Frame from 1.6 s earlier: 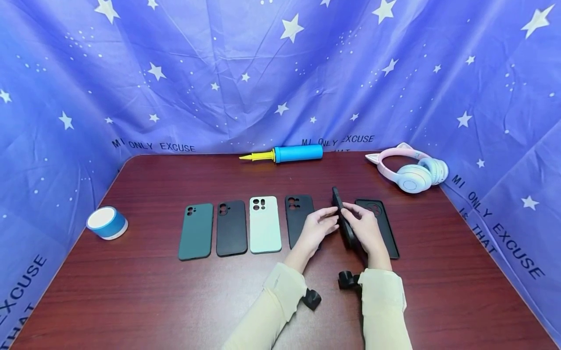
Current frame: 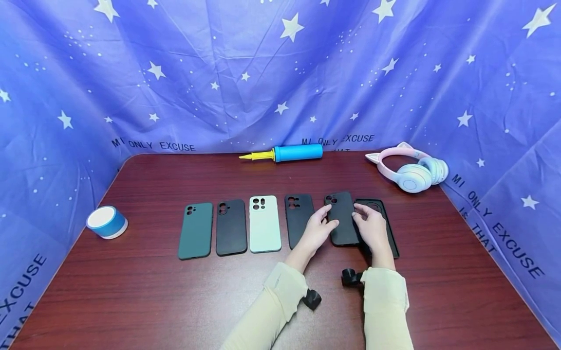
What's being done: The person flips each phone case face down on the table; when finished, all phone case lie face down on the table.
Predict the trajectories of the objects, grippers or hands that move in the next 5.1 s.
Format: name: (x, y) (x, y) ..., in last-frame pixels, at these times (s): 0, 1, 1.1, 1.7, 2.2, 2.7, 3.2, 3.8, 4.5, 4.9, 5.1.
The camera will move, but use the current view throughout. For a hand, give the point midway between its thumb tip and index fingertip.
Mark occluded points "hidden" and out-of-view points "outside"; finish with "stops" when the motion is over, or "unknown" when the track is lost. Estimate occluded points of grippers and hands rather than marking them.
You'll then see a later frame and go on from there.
left hand: (339, 212) (337, 210) (337, 210) (337, 211) (336, 211) (351, 212) (372, 222) (375, 223) (370, 217) (374, 219) (375, 219)
right hand: (359, 208) (352, 210) (352, 210) (351, 210) (353, 208) (379, 207) (396, 212) (395, 213) (389, 212) (383, 210) (381, 211)

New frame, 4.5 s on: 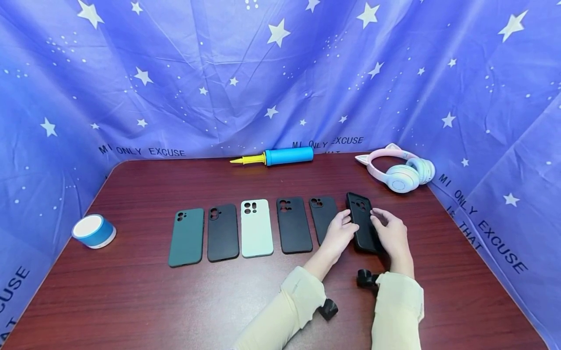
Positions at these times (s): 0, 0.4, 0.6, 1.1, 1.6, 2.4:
left hand: (360, 218) (364, 220) (365, 219) (367, 222) (369, 227) (368, 227)

